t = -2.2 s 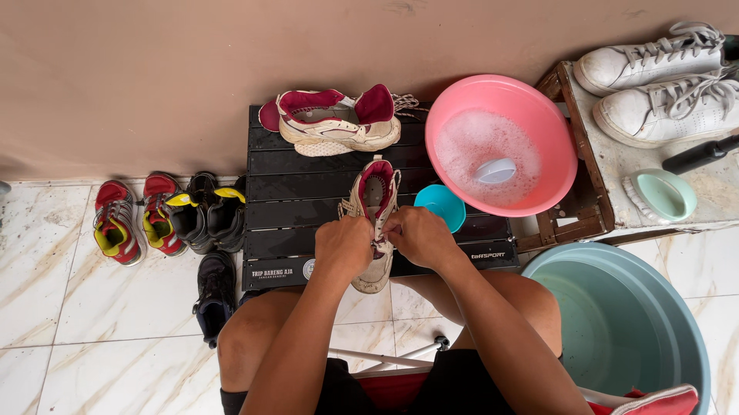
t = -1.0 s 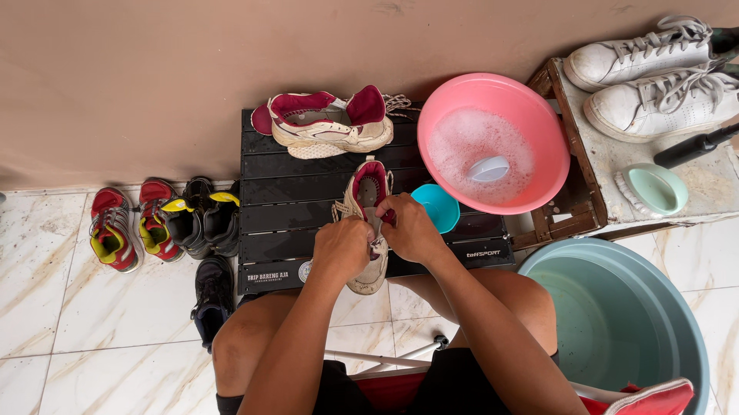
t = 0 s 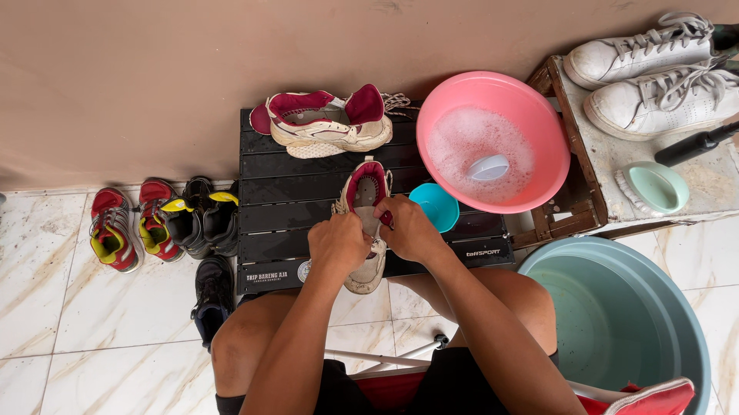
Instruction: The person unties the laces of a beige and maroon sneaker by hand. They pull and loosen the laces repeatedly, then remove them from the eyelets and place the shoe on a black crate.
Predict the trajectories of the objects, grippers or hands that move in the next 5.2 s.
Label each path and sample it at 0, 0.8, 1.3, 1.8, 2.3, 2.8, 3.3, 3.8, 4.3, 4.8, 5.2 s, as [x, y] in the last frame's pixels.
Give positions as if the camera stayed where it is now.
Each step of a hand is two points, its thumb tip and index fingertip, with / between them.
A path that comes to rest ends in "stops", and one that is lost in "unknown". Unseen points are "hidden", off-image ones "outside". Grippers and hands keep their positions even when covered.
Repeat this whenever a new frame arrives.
speckled beige shoelace: [372, 243] [366, 242] [367, 243] [358, 241] [364, 244] [366, 243] [365, 244] [352, 243] [364, 244] [354, 243] [367, 244]
left hand: [362, 235]/[355, 236] [358, 250]/[354, 248] [357, 250]/[355, 247] [346, 244]/[343, 245] [357, 253]/[356, 251] [361, 249]/[357, 249] [362, 255]/[354, 251] [339, 263]/[333, 262] [361, 249]/[354, 245] [343, 250]/[336, 247] [366, 254]/[359, 251]

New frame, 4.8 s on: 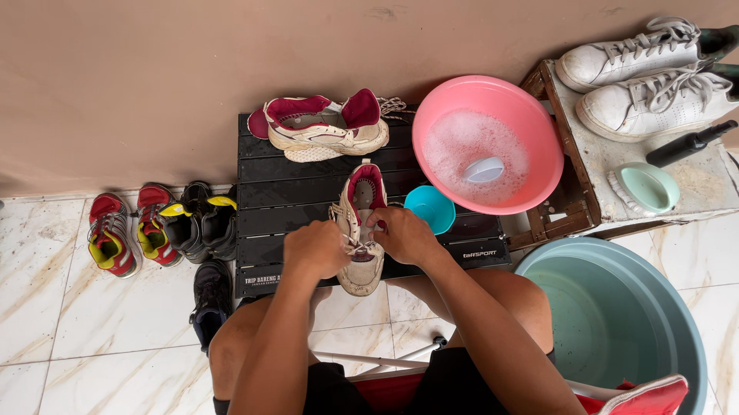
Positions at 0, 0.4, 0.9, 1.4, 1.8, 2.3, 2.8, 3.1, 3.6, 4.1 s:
left hand: [343, 253]/[336, 250] [366, 257]/[359, 253] [336, 266]/[330, 263] [362, 252]/[356, 250] [353, 250]/[347, 251] [362, 256]/[359, 255] [352, 261]/[347, 260] [353, 251]/[345, 254] [352, 255]/[344, 246] [354, 274]/[356, 276]

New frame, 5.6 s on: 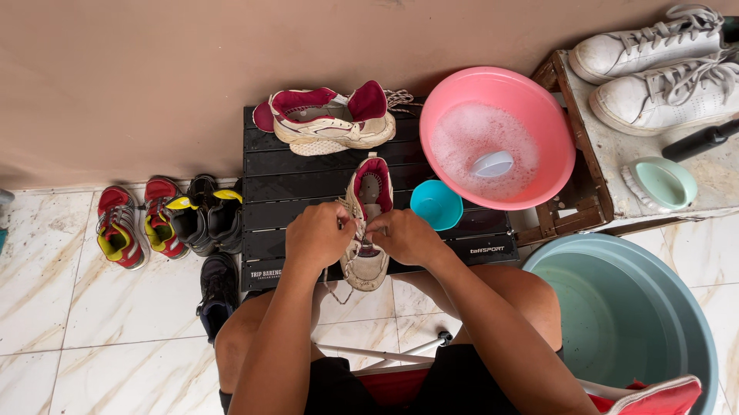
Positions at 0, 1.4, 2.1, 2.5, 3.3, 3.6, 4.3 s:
speckled beige shoelace: [352, 244] [355, 242] [357, 241] [356, 242] [363, 236] [376, 233] [373, 233]
left hand: [353, 224]/[349, 228] [352, 219]/[349, 227] [347, 218]/[344, 214] [354, 219]/[352, 217] stops
right hand: [371, 232]/[365, 234] [365, 237]/[359, 240] [374, 241]/[370, 245] [361, 237]/[362, 242] [375, 233]/[369, 232] [420, 223]/[419, 223] [407, 216]/[406, 215]

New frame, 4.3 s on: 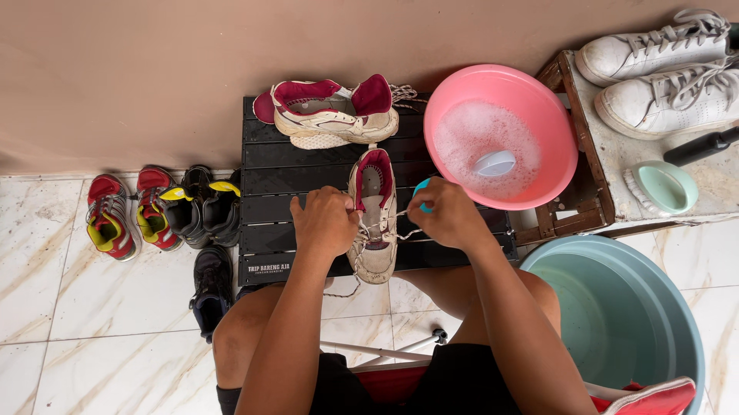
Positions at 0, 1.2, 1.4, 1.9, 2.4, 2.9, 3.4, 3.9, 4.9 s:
speckled beige shoelace: [376, 229] [364, 232] [375, 235] [377, 236] [370, 232] [370, 235] [359, 236] [350, 239] [346, 234]
left hand: [354, 216]/[352, 212] [354, 217]/[351, 212] [353, 217]/[350, 211] [357, 220]/[350, 223] [354, 235]/[353, 235] [368, 241]/[357, 241] [353, 238]/[354, 242] [338, 240]/[338, 244] [332, 234]/[332, 246]
right hand: [412, 214]/[410, 212] [379, 229]/[372, 228] [399, 211]/[393, 207] [419, 188]/[412, 183] [391, 218]/[385, 199] [408, 193]/[419, 160] [367, 229]/[369, 236] [370, 228]/[374, 238] [371, 228]/[376, 237]

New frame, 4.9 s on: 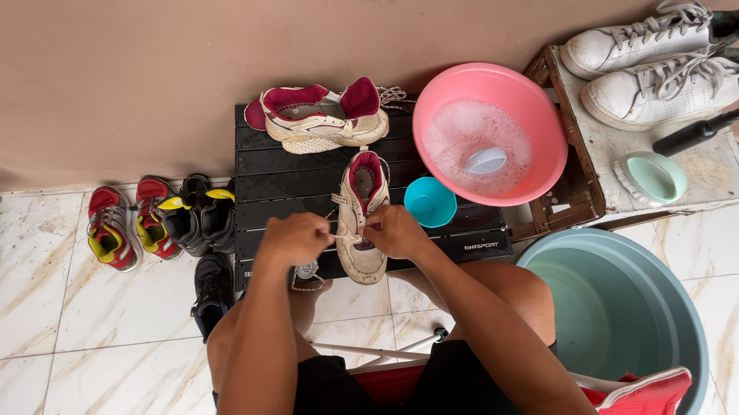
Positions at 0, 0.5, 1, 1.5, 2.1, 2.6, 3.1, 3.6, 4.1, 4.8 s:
speckled beige shoelace: [338, 236] [330, 221] [338, 234] [319, 217] [352, 235] [353, 236] [315, 231] [330, 238] [328, 237] [299, 229]
left hand: [324, 236]/[325, 248] [332, 223]/[324, 199] [330, 234]/[333, 238] [303, 205]/[293, 203] [353, 245]/[353, 233] [347, 239]/[349, 242] [307, 232]/[311, 231] [336, 240]/[337, 227] [328, 238]/[334, 241] [290, 230]/[283, 231]

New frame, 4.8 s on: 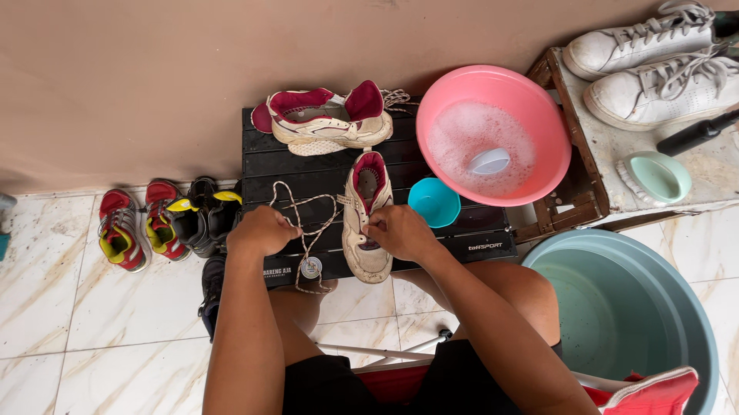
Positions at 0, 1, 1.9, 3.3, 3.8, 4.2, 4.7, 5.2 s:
beige and maroon sneaker: [367, 217] [368, 217] [367, 218] [375, 219] [377, 220] [374, 216] [381, 204] [378, 202]
speckled beige shoelace: [305, 229] [309, 170] [298, 172] stops
left hand: [297, 230]/[289, 232] [313, 193]/[298, 167] [342, 209]/[340, 211] [366, 219]/[353, 213] [385, 229]/[359, 210] [370, 203]/[365, 197] [342, 196]/[337, 167] [371, 187]/[349, 163]
right hand: [367, 228]/[371, 230] [379, 221]/[374, 215] [385, 207]/[375, 193] [393, 234]/[382, 230] [397, 210]/[387, 204] [387, 201]/[390, 167] [381, 189]/[381, 172] [376, 196]/[385, 162]

